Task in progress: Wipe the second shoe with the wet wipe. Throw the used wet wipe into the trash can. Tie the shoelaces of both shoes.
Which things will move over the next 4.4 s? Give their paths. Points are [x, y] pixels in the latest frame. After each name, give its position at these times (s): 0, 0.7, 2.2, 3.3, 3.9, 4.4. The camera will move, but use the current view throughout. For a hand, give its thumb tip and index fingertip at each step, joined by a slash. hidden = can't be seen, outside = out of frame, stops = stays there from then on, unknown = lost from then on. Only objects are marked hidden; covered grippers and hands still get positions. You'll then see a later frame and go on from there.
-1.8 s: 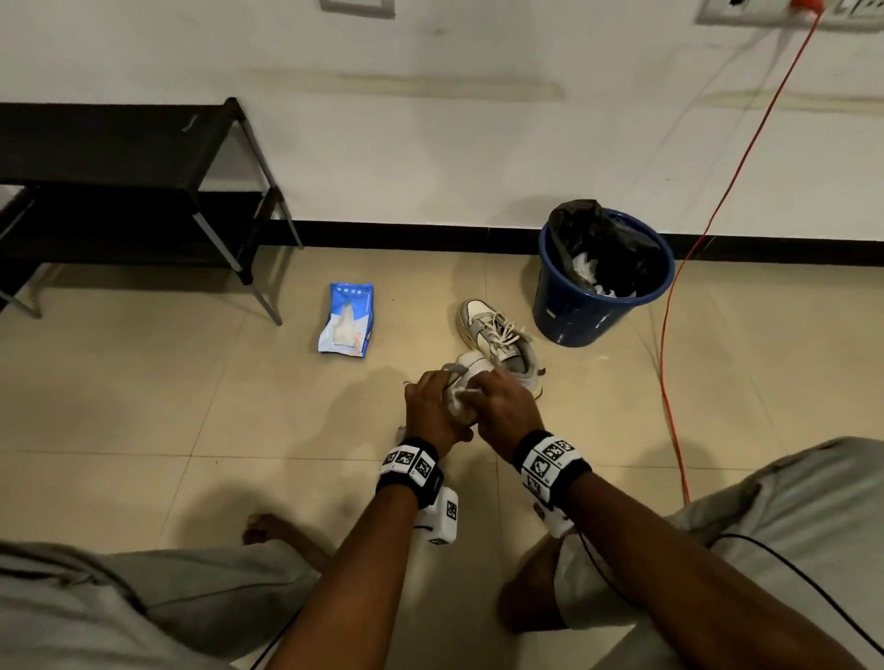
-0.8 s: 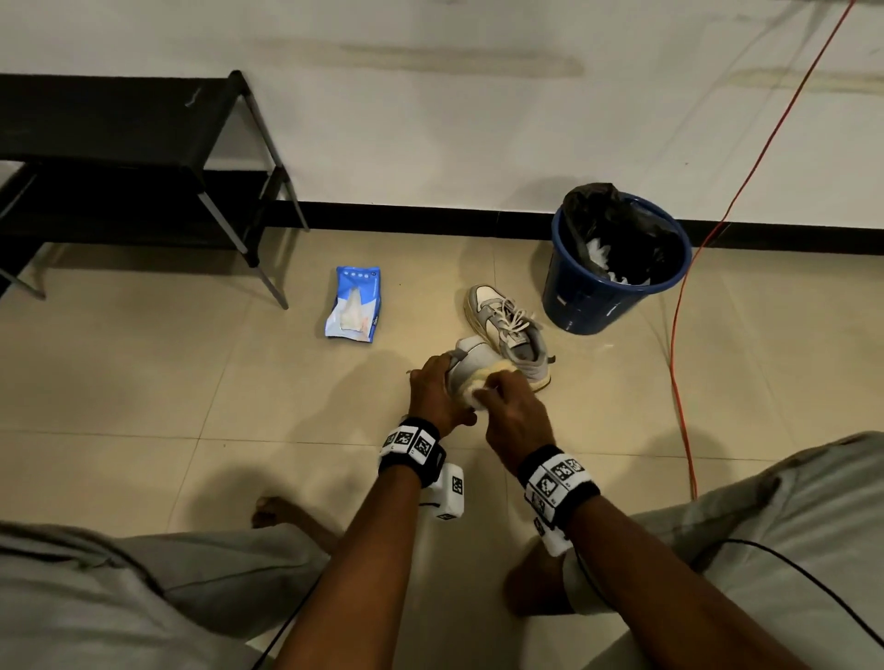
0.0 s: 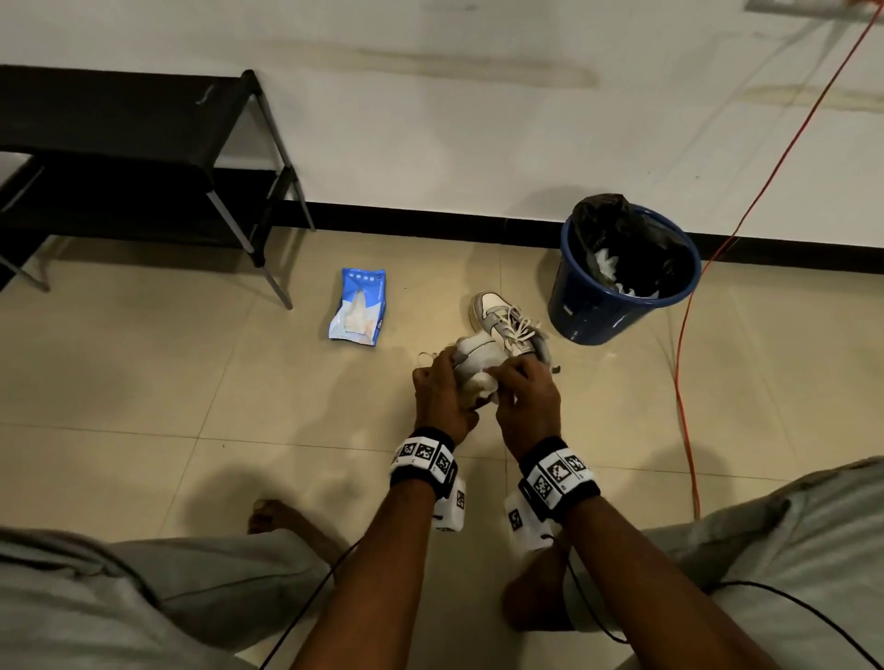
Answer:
grey and white sneaker: [477, 366] [484, 391] [443, 368] stops
grey and white sneaker: [510, 327] [510, 327] [510, 327] [510, 327] [526, 324] [506, 426]
white wet wipe: [486, 385] [486, 362] [450, 445] [622, 264] stops
left hand: [475, 414]/[456, 355] [472, 429]/[469, 362] [435, 425]/[439, 401] [517, 367]/[526, 358] [521, 393]/[521, 378] [503, 476]/[501, 473]
right hand: [499, 389]/[491, 378] [503, 364]/[495, 356] [458, 445]/[454, 441] [649, 253]/[656, 241] [539, 356]/[548, 360] [520, 460]/[537, 464]

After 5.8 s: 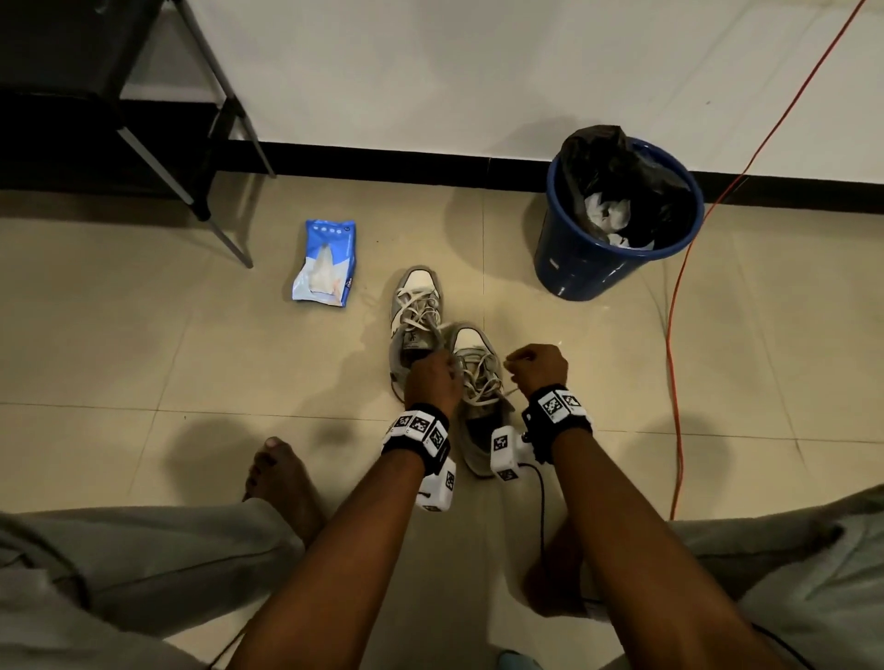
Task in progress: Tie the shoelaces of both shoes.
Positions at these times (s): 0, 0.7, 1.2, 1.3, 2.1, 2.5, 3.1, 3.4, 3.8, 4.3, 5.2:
left hand: [459, 376]/[458, 370] [453, 369]/[449, 361] [460, 369]/[459, 371] [457, 368]/[458, 368] [469, 388]/[477, 381] [467, 384]/[466, 377] [463, 384]/[461, 376] [469, 389]/[463, 383] [449, 375]/[439, 370] [456, 376]/[457, 373] [466, 406]/[467, 397]
right hand: [509, 367]/[508, 366] [507, 375]/[504, 371] [496, 372]/[500, 372] [498, 372]/[501, 373] [498, 398]/[499, 393] [506, 403]/[499, 392] [518, 381]/[518, 373] [498, 389]/[498, 386] [521, 389]/[515, 383] [501, 396]/[503, 394] [502, 406]/[498, 399]

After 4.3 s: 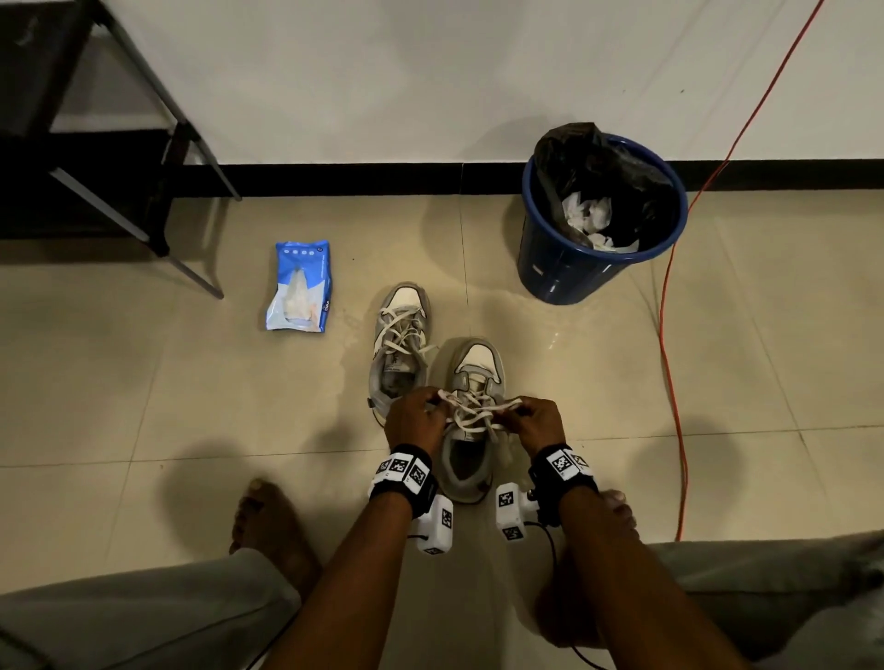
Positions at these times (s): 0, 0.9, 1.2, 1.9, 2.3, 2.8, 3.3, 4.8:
left hand: [445, 398]/[446, 395] [457, 429]/[458, 420] [449, 425]/[450, 417] [430, 416]/[427, 413] [456, 424]/[435, 410] [422, 433]/[417, 419] [447, 421]/[441, 425] [377, 431]/[369, 421]
right hand: [494, 414]/[496, 413] [495, 425]/[490, 419] [482, 425]/[483, 417] [519, 402]/[519, 397] [491, 415]/[495, 421] [528, 411]/[522, 407] [491, 422]/[497, 419] [550, 408]/[580, 403]

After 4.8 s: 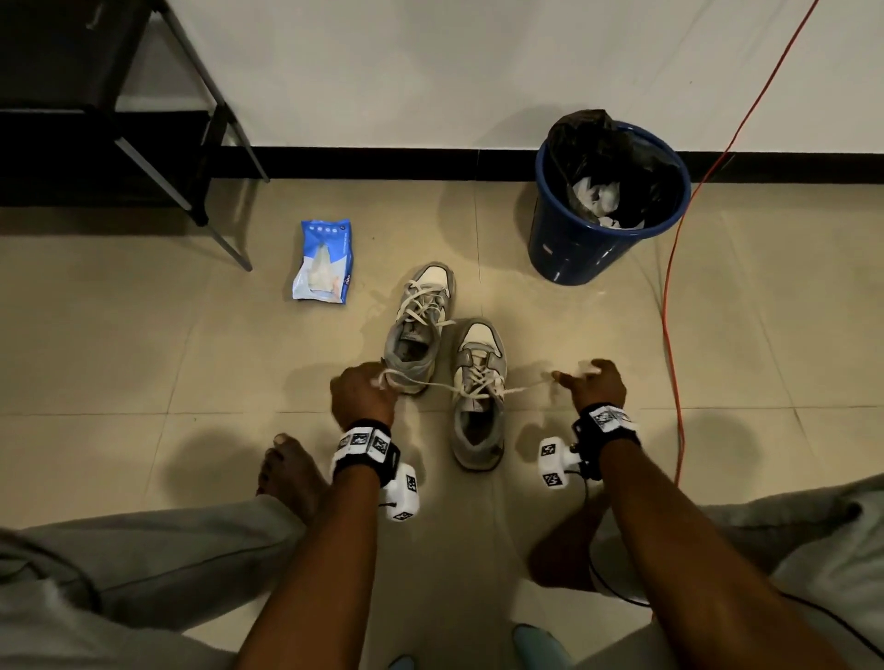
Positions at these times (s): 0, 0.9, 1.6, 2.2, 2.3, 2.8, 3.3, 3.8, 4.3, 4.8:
left hand: [395, 386]/[387, 377] [423, 390]/[421, 392] [457, 393]/[454, 392] [427, 384]/[436, 383] [428, 381]/[437, 379] [488, 379]/[487, 375] [481, 360]/[481, 379] [411, 365]/[406, 381] [474, 405]/[465, 404] [451, 379]/[460, 377]
right hand: [555, 372]/[583, 370] [535, 376]/[535, 385] [505, 377]/[502, 381] [525, 386]/[517, 387] [527, 379]/[519, 377] [488, 356]/[483, 365] [496, 388]/[494, 391] [565, 374]/[557, 373] [502, 380]/[506, 402] [512, 373]/[501, 373]

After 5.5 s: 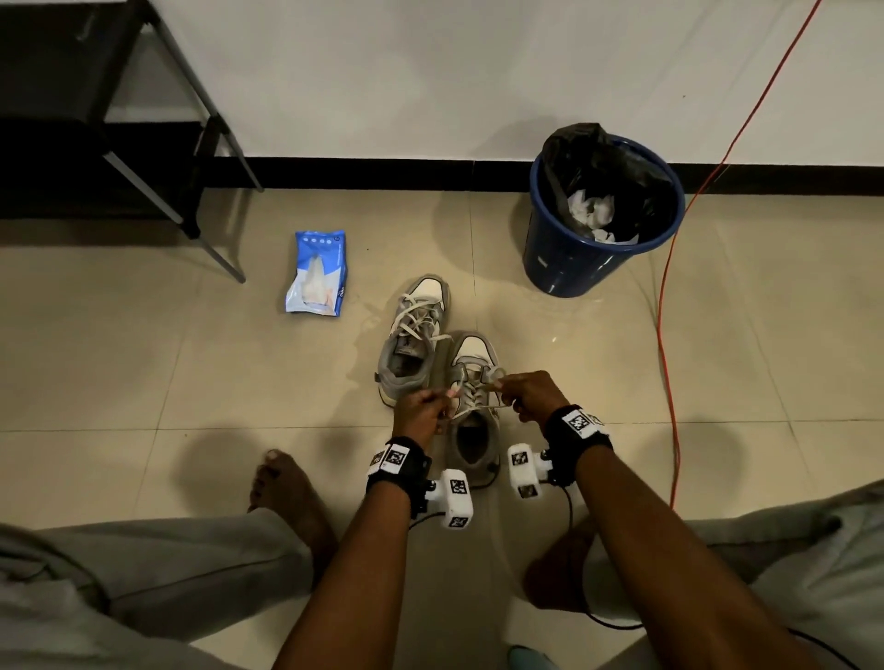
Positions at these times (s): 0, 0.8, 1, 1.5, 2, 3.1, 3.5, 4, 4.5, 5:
grey and white sneaker: [472, 406] [469, 421] [469, 419] [480, 419] [476, 419] [471, 412] [470, 415] [471, 417] [477, 414] [496, 373]
left hand: [452, 392]/[454, 396] [457, 409]/[453, 405] [465, 423]/[459, 432] [483, 406]/[485, 413] [465, 413]/[455, 418] [470, 414]/[477, 418] [463, 408]/[463, 409] [445, 411]/[439, 419] [465, 414]/[447, 424] [484, 392]/[473, 387]
right hand: [502, 387]/[496, 392] [487, 408]/[487, 395] [495, 417]/[494, 398] [478, 389]/[472, 393] [468, 412]/[461, 407] [492, 423]/[487, 419] [488, 403]/[489, 415] [514, 410]/[515, 422] [507, 425]/[510, 429] [509, 388]/[518, 398]

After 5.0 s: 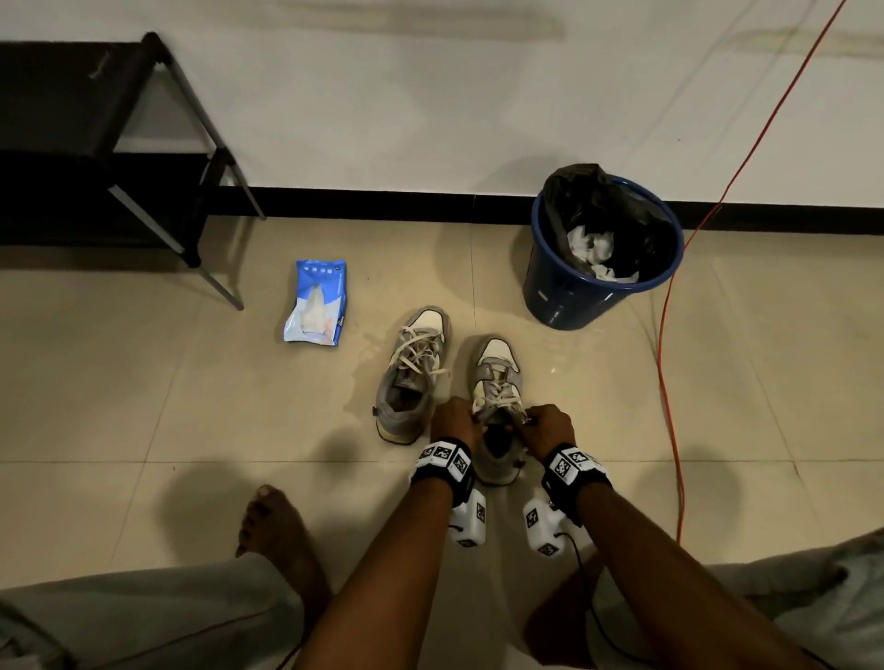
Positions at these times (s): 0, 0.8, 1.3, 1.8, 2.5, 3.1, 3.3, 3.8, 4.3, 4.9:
grey and white sneaker: [412, 374] [405, 408] [404, 456] stops
left hand: [485, 428]/[473, 422] [391, 435]/[384, 447] [414, 459]/[387, 472] [354, 461]/[332, 450] [376, 452]/[377, 455] [387, 451]/[386, 448] [382, 449]/[376, 446] [373, 452]/[373, 446] [387, 449]/[386, 452] [379, 455]/[378, 456]
right hand: [511, 424]/[520, 435] [428, 420]/[436, 420] [438, 470]/[447, 465] [428, 438]/[426, 428] [434, 432]/[430, 433] [419, 446]/[418, 441] [431, 429]/[430, 425] [437, 440]/[429, 432] [421, 439]/[423, 441] [441, 425]/[441, 431]

